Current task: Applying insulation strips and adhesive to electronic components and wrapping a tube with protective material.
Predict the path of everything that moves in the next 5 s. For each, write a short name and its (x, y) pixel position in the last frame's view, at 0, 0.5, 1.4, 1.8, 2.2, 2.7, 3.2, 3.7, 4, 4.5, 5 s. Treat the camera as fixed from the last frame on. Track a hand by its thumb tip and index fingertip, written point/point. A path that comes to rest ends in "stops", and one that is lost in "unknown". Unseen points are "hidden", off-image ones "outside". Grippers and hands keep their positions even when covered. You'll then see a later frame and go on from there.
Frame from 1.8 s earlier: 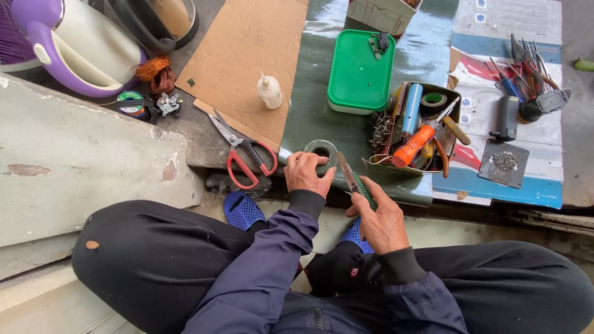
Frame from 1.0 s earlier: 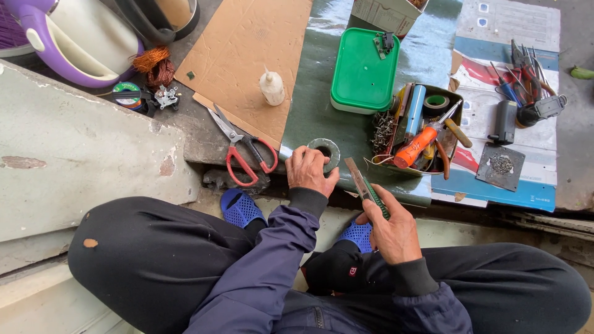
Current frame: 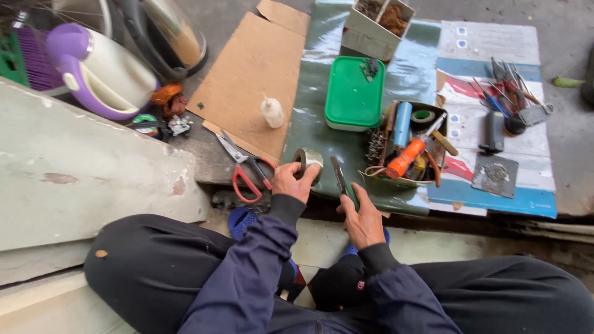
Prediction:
dark green wrapped tube: (309, 164) (304, 177) (311, 191) (318, 192) (318, 197) (314, 194) (270, 137) (291, 156) (302, 155) (305, 152) (297, 153)
green utility knife: (344, 184) (335, 166) (341, 157) stops
white glue bottle with nozzle: (272, 112) (272, 112) (272, 112) (272, 112) (272, 112) (272, 112) (272, 112) (272, 112) (280, 87) (314, 157) (315, 174)
left hand: (317, 168)/(306, 175) (296, 178)/(300, 177) (295, 191)/(306, 187) (321, 205)/(319, 195) (319, 197)/(317, 196) (318, 194)/(316, 198) (277, 135)/(269, 139) (300, 168)/(289, 168) (296, 171)/(298, 151) (298, 163)/(305, 137) (300, 155)/(292, 140)
right hand: (344, 196)/(350, 186) (337, 189)/(346, 177) (323, 208)/(323, 176) (326, 207)/(328, 181) (324, 212)/(328, 185) (318, 210)/(326, 180) (334, 183)/(341, 166) (303, 138)/(310, 107) (289, 116)/(296, 89) (313, 175)/(339, 154) (324, 197)/(336, 169)

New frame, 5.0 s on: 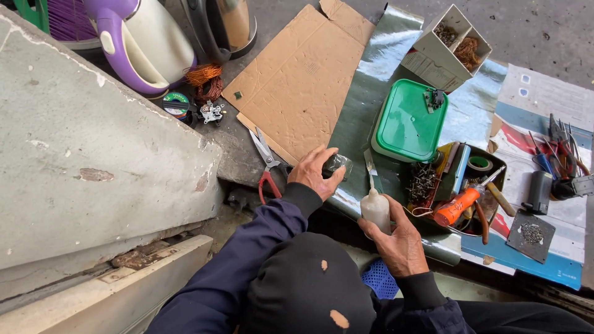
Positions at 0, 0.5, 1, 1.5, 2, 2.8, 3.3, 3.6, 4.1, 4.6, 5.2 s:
white glue bottle with nozzle: (375, 212) (379, 207) (378, 205) (377, 197) (382, 197) (378, 195) (374, 191) (373, 189) (373, 185) stops
left hand: (341, 170)/(334, 150) (337, 163)/(335, 148) (330, 161)/(330, 143) (327, 157)/(327, 146) (338, 158)/(328, 146) (333, 156)/(327, 146) stops
right hand: (363, 226)/(378, 196) (364, 221)/(382, 191) (364, 221)/(381, 191) (363, 212)/(379, 184) (369, 210)/(387, 185) (365, 209)/(382, 186) (362, 204)/(378, 182) (359, 201)/(375, 180) (359, 198)/(375, 178) stops

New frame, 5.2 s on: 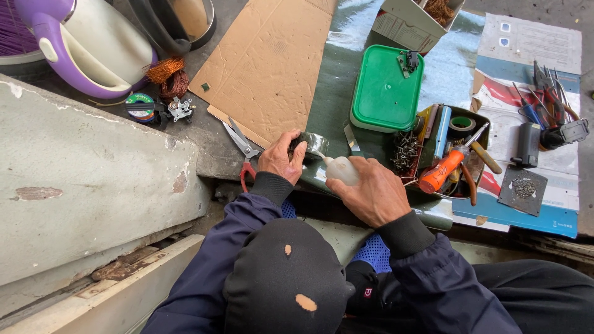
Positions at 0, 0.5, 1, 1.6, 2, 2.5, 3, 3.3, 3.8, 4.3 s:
white glue bottle with nozzle: (342, 171) (350, 129) (316, 99) stops
left hand: (305, 144)/(300, 135) (306, 145)/(299, 134) (305, 146)/(299, 132) (306, 147)/(305, 133) (307, 148)/(310, 132) (307, 148)/(315, 132) (305, 146)/(317, 134) (308, 147)/(317, 135) (308, 150)/(318, 134) (304, 163)/(305, 156)
right hand: (331, 184)/(350, 163) (327, 141)/(354, 116) (311, 110)/(333, 85) (314, 138)/(317, 134) (317, 141)/(319, 140) (318, 145)/(324, 146) (317, 146)/(323, 148) (317, 146)/(323, 149) (316, 149)/(324, 148) (318, 156)/(330, 145)

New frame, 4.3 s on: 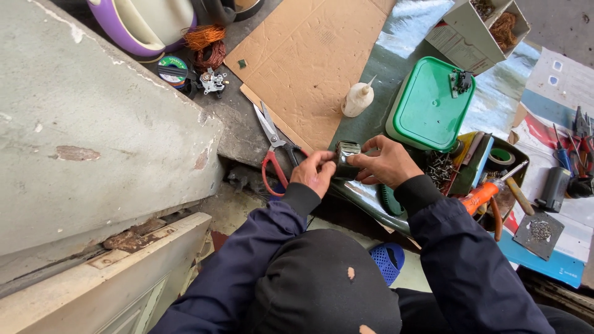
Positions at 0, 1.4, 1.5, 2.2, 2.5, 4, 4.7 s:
dark green wrapped tube: (347, 160) (347, 168) (348, 167) (346, 179) (347, 181) stops
left hand: (335, 165)/(335, 157) (339, 167)/(341, 166) (339, 166)/(342, 164) (347, 199)/(341, 188) (346, 196)/(343, 185) (346, 195)/(336, 196) (345, 193)/(333, 195)
right hand: (353, 161)/(365, 151) (360, 173)/(356, 171) (367, 173)/(357, 171) (353, 190)/(354, 183) (353, 193)/(355, 189) (357, 195)/(353, 190) (337, 121)/(370, 88)

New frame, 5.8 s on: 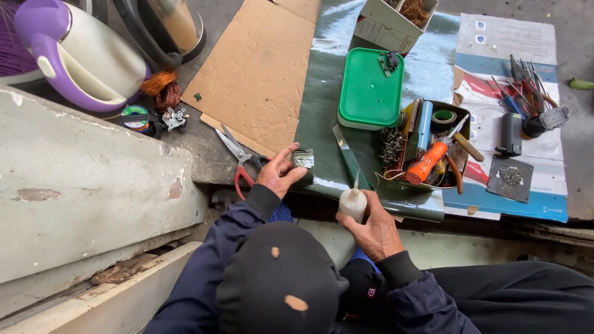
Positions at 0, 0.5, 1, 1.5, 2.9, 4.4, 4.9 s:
white glue bottle with nozzle: (353, 204) (351, 208) (351, 206) (351, 205) (346, 194) (308, 113) (304, 120)
left hand: (304, 172)/(296, 144) (303, 171)/(297, 146) (306, 171)/(299, 150) (306, 165)/(303, 154) (303, 162)/(303, 153) (306, 167)/(300, 148) (307, 166)/(299, 150)
right hand: (333, 215)/(354, 194) (336, 219)/(351, 194) (339, 216)/(355, 193) (338, 215)/(354, 192) (333, 208)/(351, 185) (296, 126)/(311, 99) (318, 166)/(317, 163)

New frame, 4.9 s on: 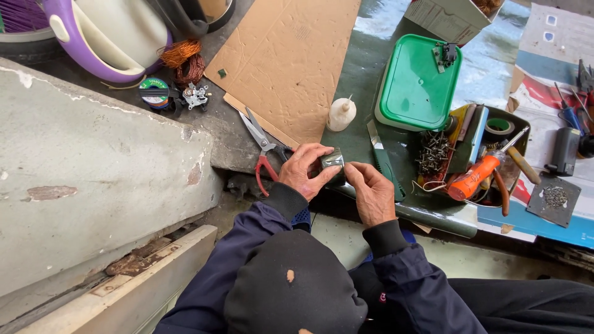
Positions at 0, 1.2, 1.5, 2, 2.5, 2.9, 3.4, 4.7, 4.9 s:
left hand: (338, 168)/(331, 148) (338, 171)/(333, 152) (336, 169)/(331, 151) (331, 167)/(327, 151) (336, 171)/(329, 153) (339, 171)/(324, 142) (339, 183)/(330, 136) (323, 164)/(323, 143) (325, 162)/(324, 142)
right hand: (349, 169)/(348, 165) (346, 166)/(347, 166) (344, 166)/(345, 167) (343, 166)/(345, 167) (351, 168)/(343, 172) (352, 185)/(341, 172) (339, 174)/(336, 172) (350, 143)/(367, 113) (348, 131)/(368, 98)

